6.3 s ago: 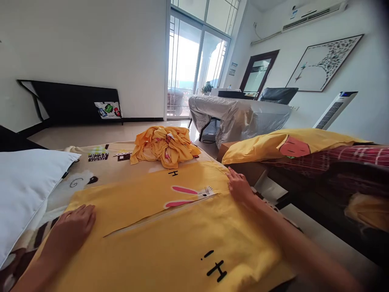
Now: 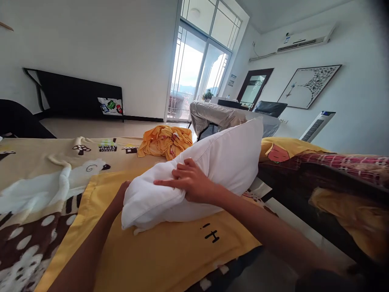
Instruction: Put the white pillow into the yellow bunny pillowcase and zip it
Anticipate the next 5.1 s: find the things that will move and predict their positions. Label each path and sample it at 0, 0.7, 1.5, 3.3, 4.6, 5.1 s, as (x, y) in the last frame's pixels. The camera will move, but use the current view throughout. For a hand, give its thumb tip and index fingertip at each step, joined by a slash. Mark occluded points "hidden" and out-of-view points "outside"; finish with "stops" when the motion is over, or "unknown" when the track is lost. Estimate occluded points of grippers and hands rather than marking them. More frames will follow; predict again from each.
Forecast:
yellow bunny pillowcase: (164, 243) (166, 245) (171, 227) (168, 239) (174, 223) (170, 225)
white pillow: (201, 174) (200, 170) (194, 158) (203, 176) hidden (221, 149)
left hand: (144, 190)/(135, 192) (133, 194)/(131, 198) (149, 181)/(146, 193) (157, 187)/(154, 183) (180, 220)/(180, 225) (171, 226)/(172, 233)
right hand: (181, 184)/(157, 181) (165, 204)/(156, 186) (182, 143)/(177, 145) (167, 184)/(167, 182) unknown

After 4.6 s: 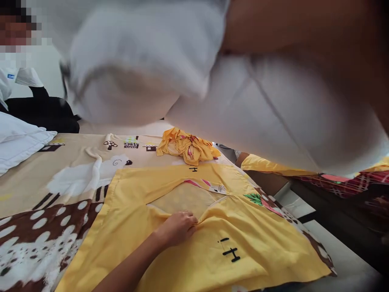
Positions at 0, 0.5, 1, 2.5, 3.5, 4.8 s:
yellow bunny pillowcase: (188, 231) (185, 232) hidden (172, 233) (201, 239) (223, 260)
white pillow: hidden (248, 156) (236, 178) (225, 155) hidden hidden
left hand: (194, 228)/(195, 232) (185, 232)/(186, 240) unknown

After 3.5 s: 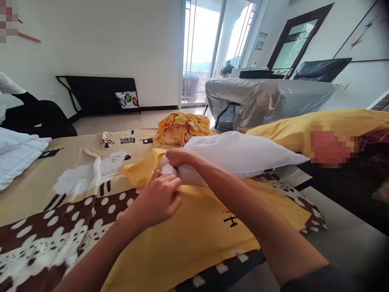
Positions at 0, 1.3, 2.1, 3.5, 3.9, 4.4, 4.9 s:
yellow bunny pillowcase: (191, 215) (207, 228) (207, 225) (168, 182) (163, 184) (166, 177) (151, 188)
white pillow: hidden hidden (243, 163) (247, 179) (247, 178) (249, 179) (241, 179)
left hand: (177, 194)/(174, 199) (197, 200)/(194, 204) (214, 183)/(206, 193) (200, 180)/(199, 181) (171, 211)/(165, 222) (191, 188)/(186, 201) (127, 178)/(124, 185)

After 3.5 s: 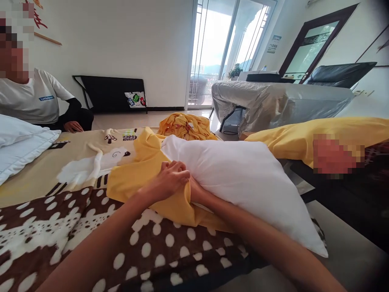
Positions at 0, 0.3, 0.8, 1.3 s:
yellow bunny pillowcase: (155, 178) (154, 181) (155, 174) (141, 183)
white pillow: (237, 182) (236, 181) (237, 182) (228, 181)
left hand: (187, 179)/(186, 181) (158, 208)/(151, 218) (178, 186)/(173, 199) (118, 172)/(115, 178)
right hand: (173, 184)/(170, 181) (179, 178)/(169, 176) (178, 168)/(169, 162) (161, 181)/(160, 180)

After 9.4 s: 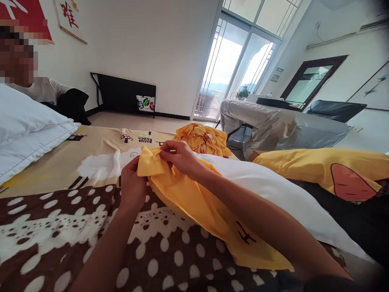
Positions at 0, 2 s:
yellow bunny pillowcase: (194, 199) (190, 153)
white pillow: (274, 195) (278, 182)
left hand: (155, 163)/(153, 161) (106, 151)/(109, 145)
right hand: (158, 154)/(161, 157) (227, 125)/(227, 127)

